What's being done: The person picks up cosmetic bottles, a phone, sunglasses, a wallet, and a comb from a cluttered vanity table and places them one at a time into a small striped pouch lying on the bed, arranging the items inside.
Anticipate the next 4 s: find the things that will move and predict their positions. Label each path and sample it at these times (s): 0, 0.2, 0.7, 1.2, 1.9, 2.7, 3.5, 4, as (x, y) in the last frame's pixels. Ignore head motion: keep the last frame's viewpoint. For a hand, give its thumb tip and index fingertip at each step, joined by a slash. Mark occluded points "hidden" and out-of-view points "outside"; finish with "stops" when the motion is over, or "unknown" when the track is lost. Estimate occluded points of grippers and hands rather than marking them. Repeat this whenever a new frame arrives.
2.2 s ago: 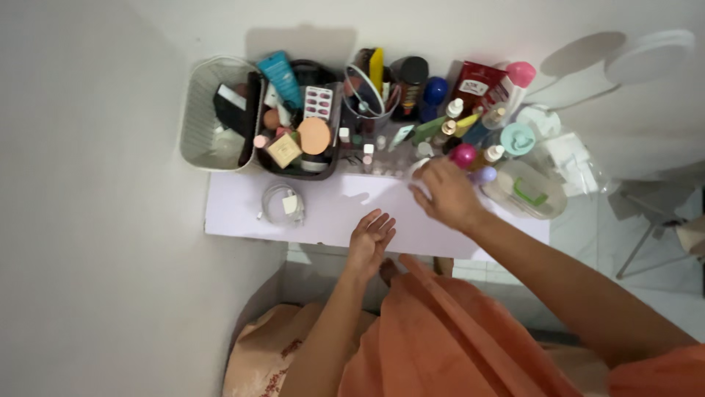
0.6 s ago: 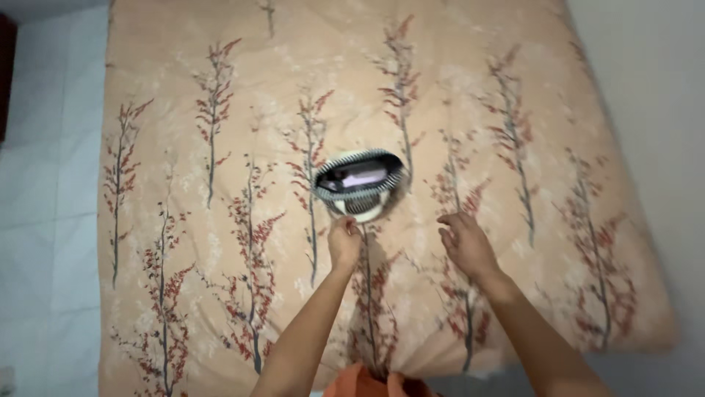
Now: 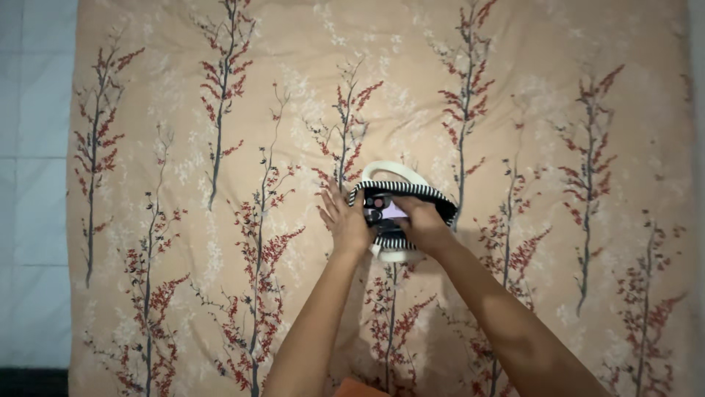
red lip gloss with black cap: (379, 204) (379, 204) hidden hidden hidden (442, 230) outside outside
brownish lip gloss with black cap: (373, 216) (373, 216) hidden hidden hidden (430, 221) outside outside
left hand: (373, 231)/(360, 190) (377, 232)/(360, 190) (351, 217)/(354, 199) (357, 211)/(356, 198) (362, 213)/(364, 204) (425, 213)/(446, 213) outside outside
right hand: (396, 218)/(392, 198) (383, 215)/(380, 194) (372, 209)/(371, 198) (368, 217)/(368, 206) (389, 207)/(386, 194) (453, 200)/(443, 189) outside outside

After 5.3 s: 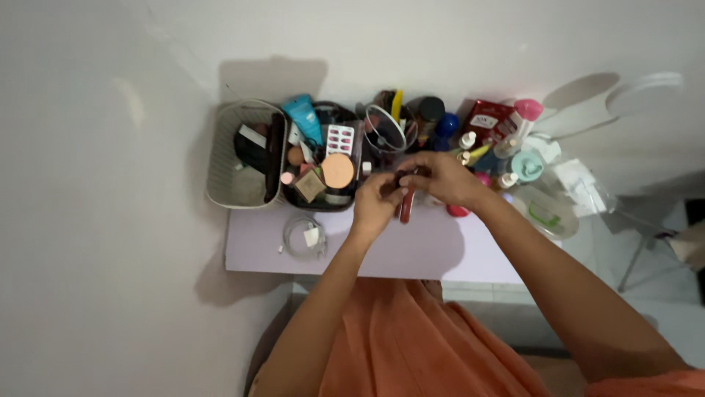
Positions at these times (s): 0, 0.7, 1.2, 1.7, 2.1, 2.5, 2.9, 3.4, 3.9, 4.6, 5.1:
red lip gloss with black cap: (407, 203) (425, 186) (424, 182) (414, 181) (412, 184) hidden hidden hidden hidden hidden hidden
brownish lip gloss with black cap: (390, 187) (405, 180) hidden hidden hidden hidden hidden hidden hidden hidden hidden
left hand: (405, 190)/(396, 179) (402, 187)/(406, 175) (397, 189)/(402, 182) (397, 190)/(398, 186) (399, 188)/(399, 183) (398, 187)/(398, 183) (393, 186)/(395, 177) (321, 252)/(314, 234) outside outside outside
right hand: (405, 183)/(402, 174) (433, 183)/(431, 173) (431, 180)/(429, 171) (417, 185)/(413, 175) (413, 187)/(407, 179) (413, 189)/(407, 182) (422, 181)/(409, 176) (310, 221)/(297, 218) outside outside outside

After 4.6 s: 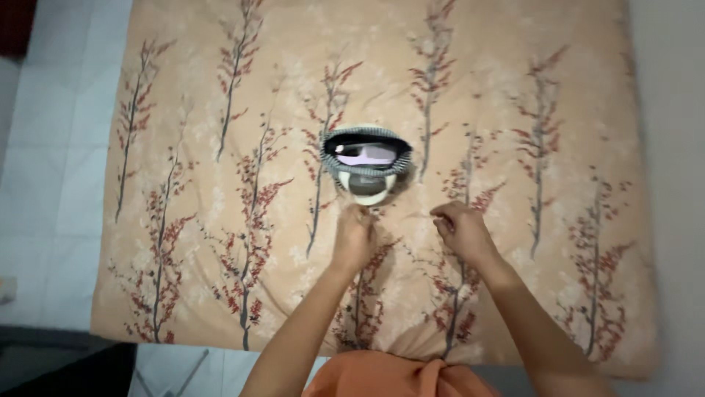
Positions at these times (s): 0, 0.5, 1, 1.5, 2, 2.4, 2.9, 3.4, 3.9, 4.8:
mauve lip gloss with white cap: hidden hidden hidden hidden hidden hidden (343, 142) (360, 169) (443, 206) outside
berry lip gloss with pale pink cap: (339, 149) (339, 149) (339, 149) (342, 146) (344, 144) (346, 141) (356, 136) (371, 168) (457, 205) outside
left hand: (370, 224)/(373, 216) (337, 151)/(332, 150) (327, 179)/(326, 151) (322, 179)/(322, 146) (326, 169)/(320, 167) (329, 171)/(324, 167) (329, 133)/(330, 130) (355, 139)/(367, 143) (456, 177)/(466, 182) outside
right hand: (438, 222)/(434, 213) (376, 160)/(375, 154) (337, 152)/(328, 139) (329, 149)/(329, 142) (344, 136)/(345, 128) (344, 135)/(344, 124) (361, 119)/(355, 110) (367, 136)/(363, 132) (469, 173)/(463, 165) outside

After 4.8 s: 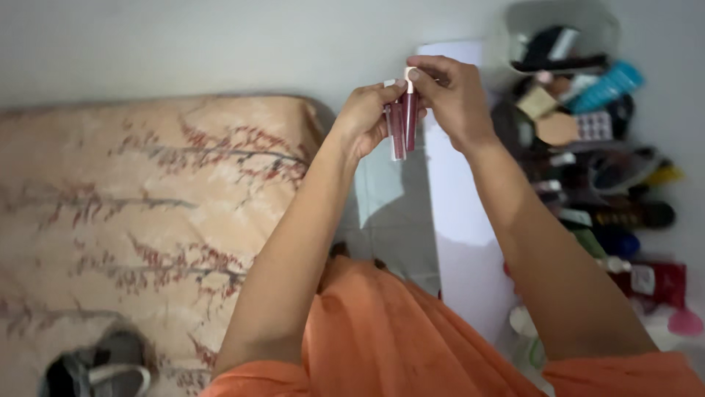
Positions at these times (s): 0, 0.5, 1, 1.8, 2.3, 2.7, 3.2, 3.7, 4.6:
mauve lip gloss with white cap: (394, 122) (536, 161) (560, 204) (548, 196) (541, 192) (538, 193) hidden hidden (554, 188)
berry lip gloss with pale pink cap: (410, 112) (575, 161) (577, 213) (560, 224) (558, 223) (553, 218) (545, 212) stops
left hand: (399, 81)/(412, 87) (583, 141)/(582, 147) (582, 211)/(589, 205) (525, 204)/(537, 210) (520, 208)/(529, 211) (518, 209)/(524, 211) (525, 203)/(530, 201) (526, 204)/(529, 203) (531, 194)/(559, 193)
right hand: (413, 73)/(408, 65) (614, 138)/(615, 128) (602, 209)/(613, 203) (555, 229)/(570, 216) (551, 229)/(567, 218) (544, 223)/(561, 211) (535, 218)/(547, 210) (525, 219)/(537, 216) (547, 231)/(551, 221)

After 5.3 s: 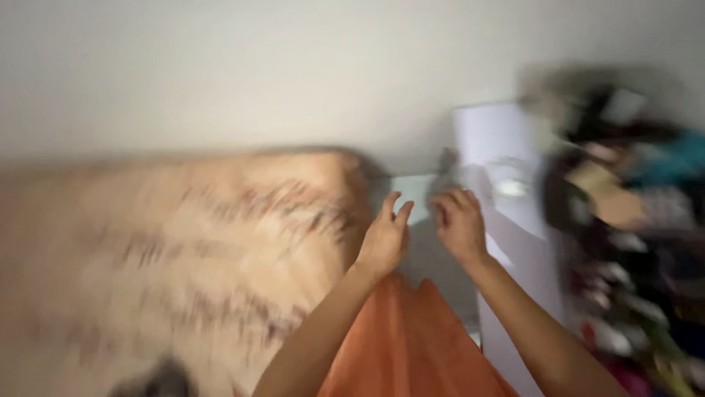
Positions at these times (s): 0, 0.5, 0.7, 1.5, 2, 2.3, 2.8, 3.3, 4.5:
black-and-white striped pouch: (160, 382) (160, 382) (160, 382) (166, 395) outside outside outside outside hidden
pink comb: hidden outside outside outside outside outside outside (100, 353) (379, 147)
left hand: (402, 232)/(410, 202) (232, 349)/(211, 333) outside outside outside outside outside outside (334, 305)/(336, 289)
right hand: (441, 208)/(435, 202) (221, 293)/(214, 296) (173, 358)/(167, 364) outside outside outside outside/(85, 396) (87, 336)/(88, 332) (400, 128)/(400, 125)

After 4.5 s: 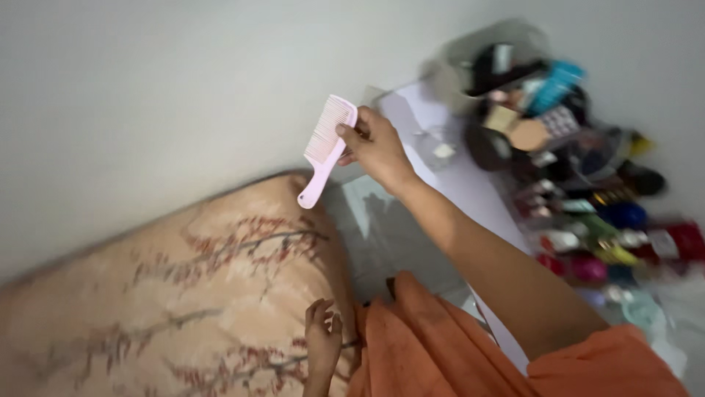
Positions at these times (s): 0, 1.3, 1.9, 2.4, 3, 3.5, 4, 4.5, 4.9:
pink comb: (327, 149) (669, 135) (683, 152) (635, 156) (604, 167) (581, 185) (613, 165) (613, 165) hidden
left hand: (334, 318)/(331, 301) (400, 227)/(408, 222) (413, 225)/(422, 225) (398, 231)/(404, 227) (391, 232)/(397, 227) (390, 233)/(394, 227) (391, 231)/(395, 226) (359, 253)/(360, 243) (359, 330)/(352, 324)
right hand: (340, 125)/(339, 124) (694, 134)/(699, 139) (700, 154)/outside (640, 160)/(655, 160) (605, 176)/(617, 173) (585, 195)/(589, 191) (629, 172)/(651, 153) (486, 106)/(484, 90) (336, 139)/(327, 137)

